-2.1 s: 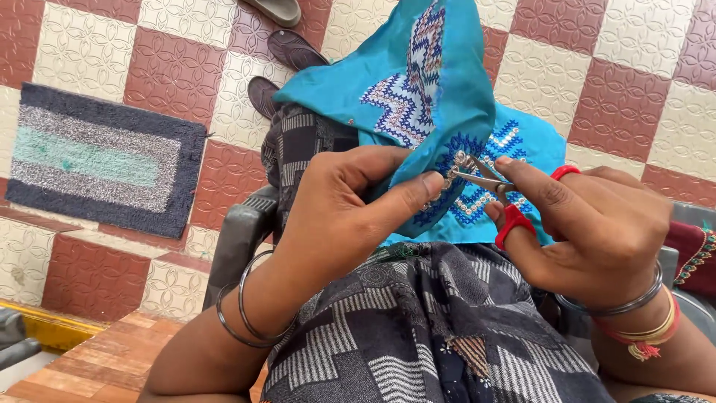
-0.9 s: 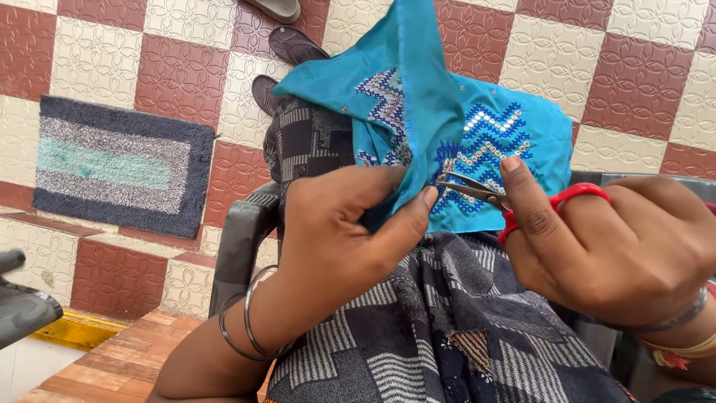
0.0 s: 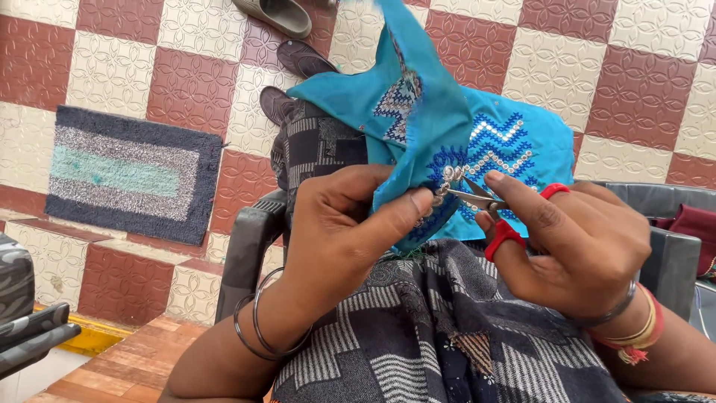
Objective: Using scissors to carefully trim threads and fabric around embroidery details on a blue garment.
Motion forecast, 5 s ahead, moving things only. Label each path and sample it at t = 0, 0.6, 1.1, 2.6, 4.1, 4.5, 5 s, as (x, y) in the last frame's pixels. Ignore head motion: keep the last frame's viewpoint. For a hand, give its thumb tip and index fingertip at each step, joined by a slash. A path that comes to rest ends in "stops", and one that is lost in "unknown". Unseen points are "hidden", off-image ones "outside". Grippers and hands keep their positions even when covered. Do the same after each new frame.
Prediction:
blue embroidered garment: (439, 132) (437, 133) (436, 133) (428, 134) (443, 146) stops
red-handled scissors: (497, 205) (494, 204) (493, 205) (495, 197) (501, 216) (573, 163) (536, 176)
left hand: (417, 202)/(426, 189) (425, 206)/(424, 192) (423, 204)/(427, 188) (405, 190)/(414, 175) (425, 220)/(427, 219) (420, 213)/(429, 206) (419, 215)/(424, 196)
right hand: (494, 213)/(500, 172) (492, 214)/(494, 173) (488, 215)/(495, 171) (496, 208)/(501, 167) (535, 228)/(494, 183) (575, 186)/(562, 142) (533, 183)/(535, 149)

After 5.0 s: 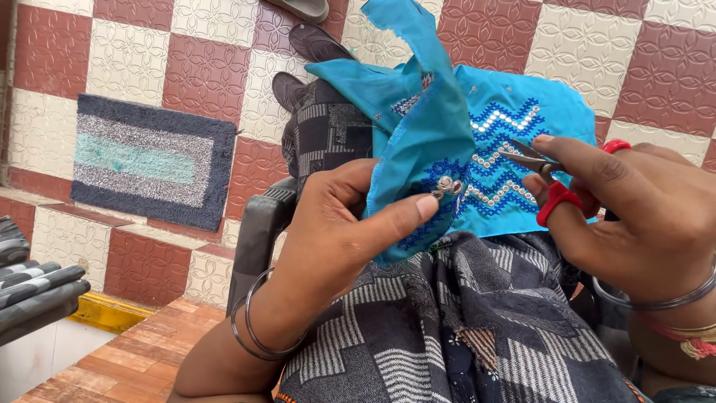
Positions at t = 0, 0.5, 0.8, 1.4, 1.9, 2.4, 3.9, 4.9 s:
red-handled scissors: (550, 168) (502, 204) (494, 202) (495, 207) (487, 209) (505, 205) (507, 209) (523, 195)
left hand: (424, 208)/(430, 189) (427, 204)/(429, 185) (429, 203)/(429, 189) (432, 204)/(430, 192) (431, 206)/(419, 209) (433, 211)/(428, 209) (438, 214)/(431, 212) (419, 195)/(429, 187)
right hand: (547, 175)/(550, 139) (534, 219)/(507, 169) (520, 222)/(498, 168) (504, 219)/(501, 174) (511, 228)/(495, 175) (528, 210)/(501, 166) (524, 214)/(501, 167) (510, 205)/(516, 166)

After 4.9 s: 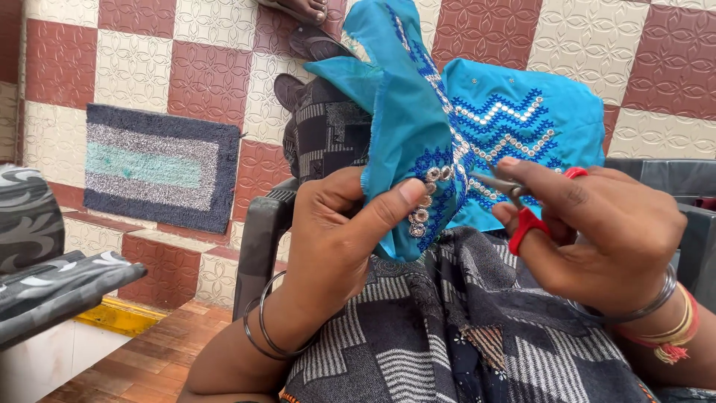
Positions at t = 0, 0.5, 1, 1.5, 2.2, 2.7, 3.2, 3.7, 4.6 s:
red-handled scissors: (518, 193) (498, 196) (489, 196) (483, 197) (492, 193) (514, 201) (504, 204) (500, 195) (497, 200)
left hand: (411, 195)/(422, 187) (399, 185)/(417, 183) (411, 186)/(427, 187) (414, 182)/(429, 176) (431, 189)/(443, 191) (441, 188)/(440, 181) (441, 188)/(447, 170) (433, 175)/(441, 161) (404, 160)/(420, 156)
right hand: (506, 203)/(509, 163) (509, 212)/(504, 170) (491, 218)/(497, 174) (484, 219)/(483, 181) (483, 208)/(495, 170) (517, 220)/(514, 181) (507, 232)/(506, 184) (514, 214)/(504, 166) (524, 218)/(504, 169)

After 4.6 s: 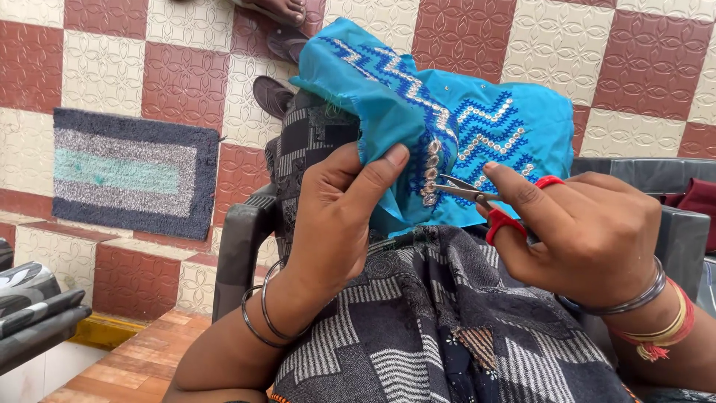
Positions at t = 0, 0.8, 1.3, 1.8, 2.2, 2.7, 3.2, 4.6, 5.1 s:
blue embroidered garment: (427, 125) (428, 126) (432, 128) (432, 130) (431, 131) (425, 132) (421, 135) (418, 139) (413, 135)
red-handled scissors: (486, 197) (486, 201) (486, 199) (486, 201) (494, 208) (511, 193) (470, 197) hidden outside
left hand: (393, 159)/(409, 155) (408, 168)/(421, 159) (404, 167)/(417, 158) (409, 172)/(420, 164) (394, 166)/(411, 160) (386, 163)/(404, 161) (383, 164)/(397, 166) (425, 189)/(428, 196) (426, 185)/(424, 195)
right hand: (511, 214)/(491, 166) (513, 212)/(497, 166) (510, 213)/(498, 166) (507, 218)/(496, 173) (497, 231)/(484, 185) (497, 215)/(483, 176) (481, 216)/(463, 186) outside outside

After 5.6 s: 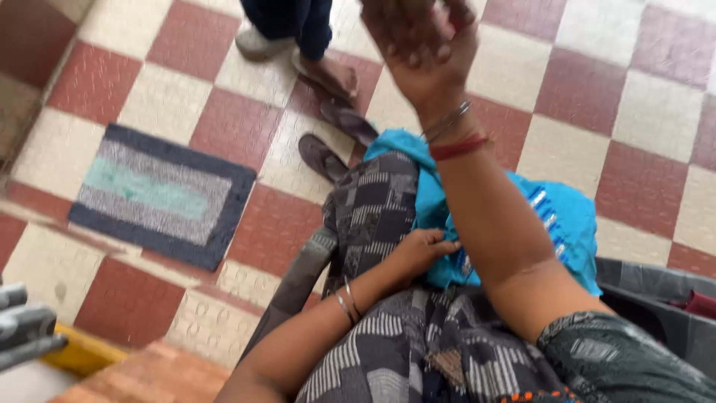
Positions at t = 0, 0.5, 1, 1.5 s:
blue embroidered garment: (450, 207) (468, 209) (493, 203) (493, 199)
red-handled scissors: (453, 20) (603, 146) (528, 254) (505, 258)
left hand: (457, 245)/(439, 254) (448, 231)/(458, 235) (461, 234)/(462, 216) (474, 235)/(469, 209)
right hand: outside/(441, 39) (646, 133)/(586, 118) (521, 264)/(523, 234) (498, 272)/(513, 253)

